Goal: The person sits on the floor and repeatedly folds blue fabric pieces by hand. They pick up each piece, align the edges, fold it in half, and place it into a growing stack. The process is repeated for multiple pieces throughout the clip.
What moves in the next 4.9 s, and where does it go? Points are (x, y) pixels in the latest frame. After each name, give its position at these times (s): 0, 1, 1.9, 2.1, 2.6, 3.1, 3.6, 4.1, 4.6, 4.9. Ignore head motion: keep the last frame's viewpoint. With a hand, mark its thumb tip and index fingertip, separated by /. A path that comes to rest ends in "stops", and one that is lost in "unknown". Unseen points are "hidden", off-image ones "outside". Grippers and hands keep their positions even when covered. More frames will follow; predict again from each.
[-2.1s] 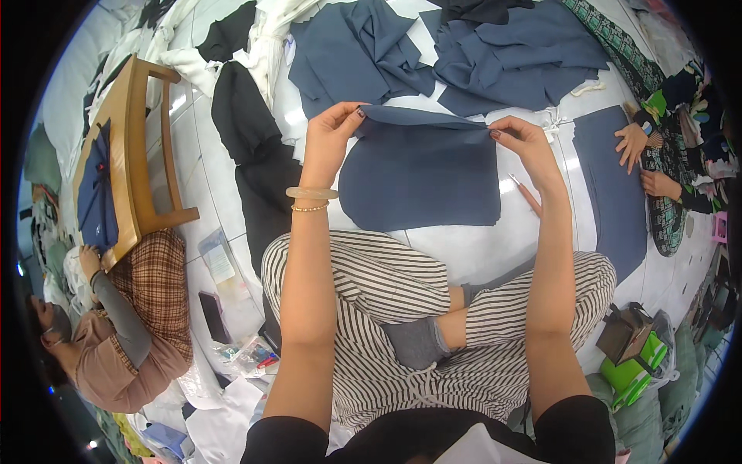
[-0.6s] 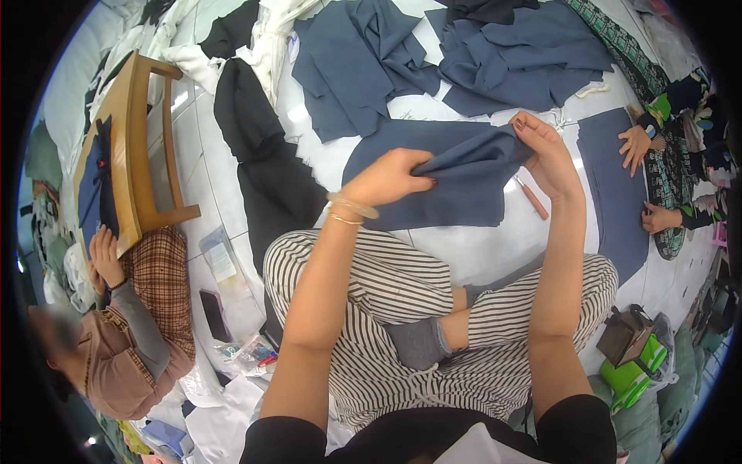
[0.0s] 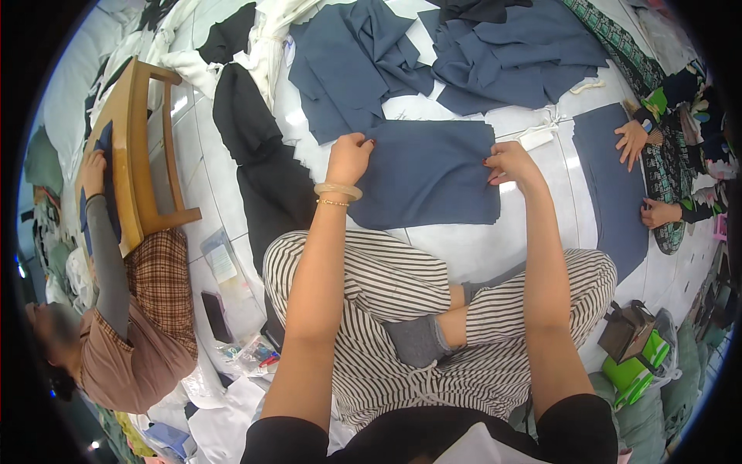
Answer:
blue fabric piece: (424, 169) (422, 173) (406, 171) (406, 171) (406, 171) (406, 171) hidden hidden hidden hidden
blue fabric piece: hidden hidden hidden (369, 76) (417, 111) (446, 123) (420, 179) (437, 184) (431, 158) (433, 154)
left hand: (375, 143)/(363, 152) (360, 181)/(348, 171) (444, 191)/(456, 168) (449, 187)/(452, 170) (386, 144)/(372, 108) (387, 118)/(388, 118) (471, 245)/(470, 240) (409, 165)/(398, 158) (382, 142)/(396, 125) (373, 148)/(379, 139)
right hand: (483, 160)/(488, 163) (487, 162)/(493, 162) (431, 122)/(429, 115) (396, 112)/(391, 102) (516, 131)/(499, 127) (528, 122)/(512, 117) (418, 181)/(403, 153) (472, 160)/(467, 142) (471, 157)/(478, 152) (488, 149)/(492, 147)

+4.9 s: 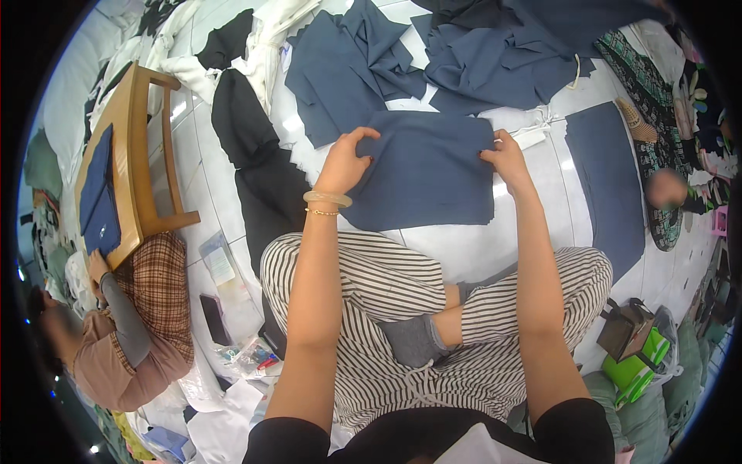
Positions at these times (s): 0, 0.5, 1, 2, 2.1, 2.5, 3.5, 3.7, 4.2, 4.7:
blue fabric piece: (425, 157) (420, 166) (418, 173) (400, 172) (400, 172) (400, 172) hidden hidden hidden hidden
blue fabric piece: hidden hidden hidden hidden hidden (362, 83) (431, 180) (437, 181) (422, 163) (432, 163)
left hand: (366, 152)/(371, 143) (359, 186)/(362, 178) (358, 195)/(355, 183) (433, 204)/(442, 166) (434, 204)/(443, 166) (436, 203)/(443, 163) (405, 158)/(395, 145) (398, 145)/(390, 138) (380, 141)/(376, 138) (410, 153)/(397, 139)
right hand: (479, 150)/(483, 149) (477, 162)/(478, 163) (484, 176)/(485, 180) (446, 143)/(458, 140) (433, 133)/(445, 130) (404, 73)/(404, 75) (453, 193)/(453, 194) (472, 181)/(472, 178) stops

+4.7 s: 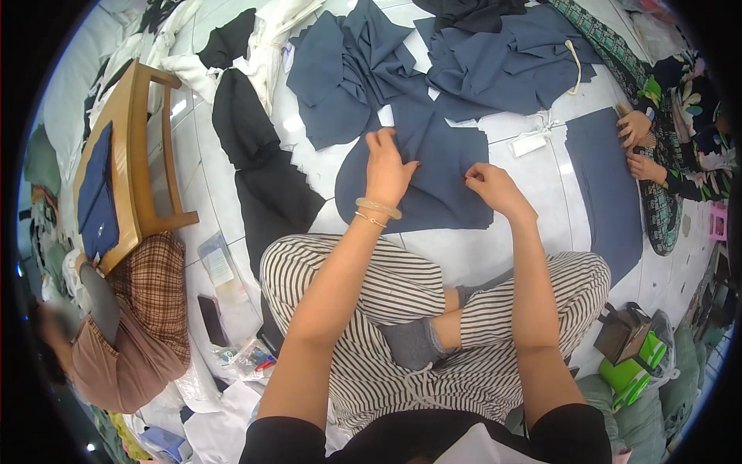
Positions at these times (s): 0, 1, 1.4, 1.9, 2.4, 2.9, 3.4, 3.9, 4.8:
blue fabric piece: (434, 167) (448, 180) (448, 195) (425, 168) (423, 164) (421, 167) (417, 176) (418, 172) (382, 186)
left hand: (412, 157)/(399, 142) (429, 177)/(433, 175) (442, 186)/(448, 187) (385, 151)/(384, 150) (364, 168)/(370, 161) (367, 174)/(368, 167) (352, 191)/(358, 186) (426, 197)/(424, 178) (426, 138)/(444, 139)
right hand: (469, 181)/(471, 181) (470, 175)/(467, 162) (469, 193)/(456, 172) (478, 155)/(478, 150) (484, 160)/(477, 137) (482, 175)/(474, 168) (481, 196)/(470, 192) (466, 152)/(467, 155) (485, 145)/(475, 121)

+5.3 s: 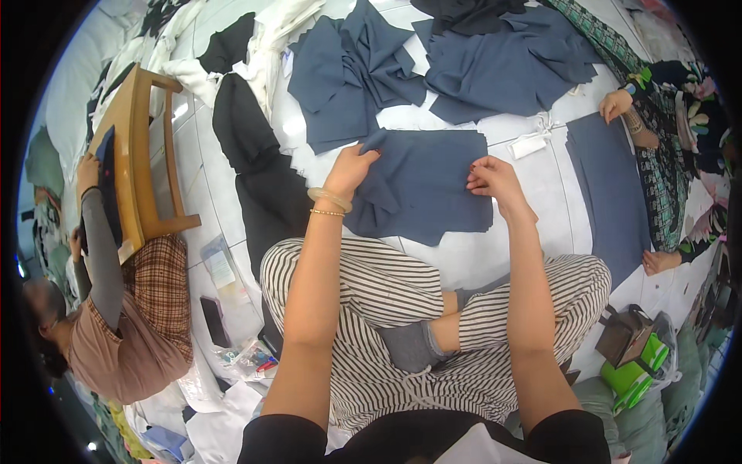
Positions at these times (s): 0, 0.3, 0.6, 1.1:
left hand: (377, 152)/(379, 151) (377, 153)/(383, 154) (365, 162)/(368, 161) (361, 184)/(367, 173)
right hand: (471, 167)/(472, 170) (465, 176)/(469, 176) (478, 160)/(479, 159) (440, 192)/(450, 157)

